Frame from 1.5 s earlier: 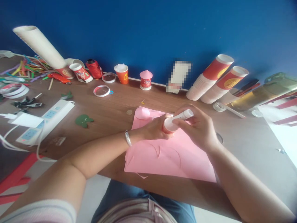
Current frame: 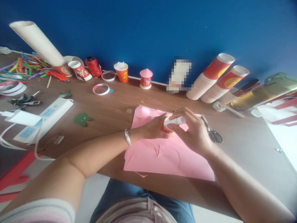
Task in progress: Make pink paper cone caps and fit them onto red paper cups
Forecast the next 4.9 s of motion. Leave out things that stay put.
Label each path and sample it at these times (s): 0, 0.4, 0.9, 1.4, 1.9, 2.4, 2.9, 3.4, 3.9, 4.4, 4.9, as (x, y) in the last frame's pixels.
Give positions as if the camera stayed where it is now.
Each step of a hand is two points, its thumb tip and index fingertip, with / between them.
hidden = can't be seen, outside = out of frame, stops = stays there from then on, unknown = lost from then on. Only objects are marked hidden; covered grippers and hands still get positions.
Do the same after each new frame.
white glue stick: (176, 121) (172, 120) (183, 114) (191, 120) (186, 123) (187, 125) (193, 120) (190, 123) (187, 122) (197, 122) (190, 114)
left hand: (169, 134)/(172, 129) (167, 133)/(171, 128) (172, 133)/(175, 129) (173, 134)/(176, 117) (174, 133)/(171, 118) stops
right hand: (172, 122)/(170, 121) (167, 122)/(165, 121) (177, 114)/(180, 116) (181, 122)/(186, 118) (179, 124)/(181, 123) (179, 125)/(181, 124) (184, 120)/(186, 120) (183, 122)/(185, 123) (181, 123)/(183, 122) (188, 122)/(189, 122) (182, 116)/(184, 116)

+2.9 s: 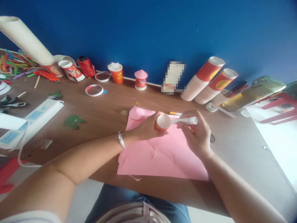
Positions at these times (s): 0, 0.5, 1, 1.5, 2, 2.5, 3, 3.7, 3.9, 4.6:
white glue stick: (187, 121) (184, 124) (181, 123) (191, 123) (184, 115) (188, 117) (177, 110) (168, 100) stops
left hand: (167, 133)/(165, 121) (167, 133)/(164, 121) (167, 132)/(164, 121) (167, 133)/(164, 121) (167, 133)/(166, 119) (168, 133)/(166, 119) (167, 142)/(167, 115) (175, 105)/(172, 100) (172, 104)/(167, 101) (169, 104)/(167, 101)
right hand: (178, 121)/(180, 121) (178, 124)/(179, 124) (175, 124)/(177, 123) (182, 123)/(184, 123) (176, 117)/(178, 117) (180, 116)/(182, 118) (186, 103)/(178, 109) (180, 96)/(174, 105) (179, 96)/(174, 102) (176, 103)/(175, 105)

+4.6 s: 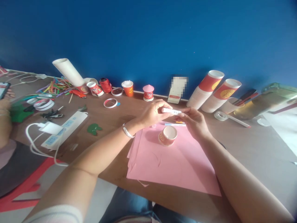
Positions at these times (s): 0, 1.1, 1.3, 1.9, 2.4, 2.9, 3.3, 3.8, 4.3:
white glue stick: (171, 111) (175, 111) (173, 112) (172, 114) (170, 117) (176, 120) (171, 119) stops
pink paper cone cap: hidden hidden hidden hidden hidden (147, 122) (146, 122) (145, 118) (151, 109)
small glue stick cap: hidden (156, 120) (158, 114) (163, 113) (164, 116) (170, 119) (165, 119) stops
left hand: (173, 114)/(171, 111) (155, 126)/(158, 124) (160, 116)/(161, 114) (161, 116)/(163, 113) (164, 118)/(165, 116) (148, 126)/(150, 117) (145, 126)/(150, 118) (143, 119)/(144, 117) (147, 107)/(154, 106)
right hand: (179, 113)/(179, 114) (178, 113)/(180, 113) (178, 114)/(179, 114) (175, 117)/(177, 115) (174, 118)/(174, 117) (182, 121)/(180, 119) (177, 121)/(174, 118) (176, 121)/(175, 117) (182, 115)/(179, 115)

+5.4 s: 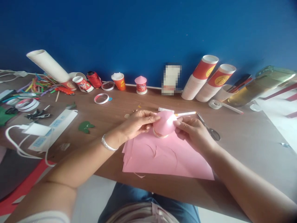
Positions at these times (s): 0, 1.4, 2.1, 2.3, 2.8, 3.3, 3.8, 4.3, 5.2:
left hand: (161, 118)/(157, 123) (160, 118)/(154, 123) (160, 119)/(156, 124) (161, 119)/(156, 124) (160, 119)/(155, 124) (162, 126)/(163, 110) (165, 131)/(167, 116) (166, 130)/(169, 116) (161, 117)/(165, 109)
right hand: (174, 121)/(179, 130) (170, 123)/(173, 130) (170, 124)/(174, 132) (170, 124)/(174, 132) (170, 125)/(174, 131) (173, 123)/(173, 114) (166, 129)/(164, 116) (167, 128)/(170, 109) (168, 129)/(169, 112)

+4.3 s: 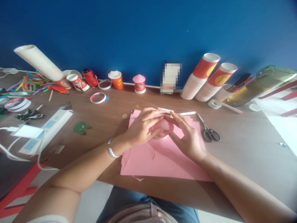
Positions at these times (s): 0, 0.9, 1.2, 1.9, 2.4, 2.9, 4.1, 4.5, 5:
left hand: (166, 131)/(169, 117) (160, 118)/(165, 110) (160, 118)/(164, 110) (161, 122)/(165, 111) (159, 122)/(162, 111) (159, 120)/(165, 116) (159, 121)/(162, 109) (160, 119)/(164, 113) (161, 115)/(165, 114)
right hand: (167, 129)/(170, 110) (168, 131)/(169, 113) (168, 130)/(174, 110) (165, 130)/(171, 109) (164, 130)/(170, 110) (164, 130)/(170, 110) (170, 126)/(171, 110) (170, 121)/(166, 113) (171, 120)/(165, 111)

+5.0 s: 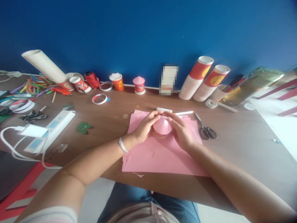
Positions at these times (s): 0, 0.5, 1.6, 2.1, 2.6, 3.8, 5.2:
short red paper cup: (161, 134) (161, 134) (161, 134) (161, 134) (161, 134) (161, 134) (161, 126)
pink paper cone cap: (163, 125) (163, 126) (163, 125) (163, 126) (163, 124) (163, 124) (158, 114)
left hand: (160, 114)/(164, 113) (159, 124)/(164, 116) (162, 125)/(166, 117) (159, 125)/(166, 115) (154, 120)/(160, 111) (152, 117)/(156, 107) (164, 129)/(163, 118)
right hand: (170, 118)/(164, 110) (165, 129)/(162, 116) (162, 128)/(161, 115) (161, 128)/(160, 114) (163, 128)/(167, 105) (165, 122)/(174, 99) (172, 118)/(168, 113)

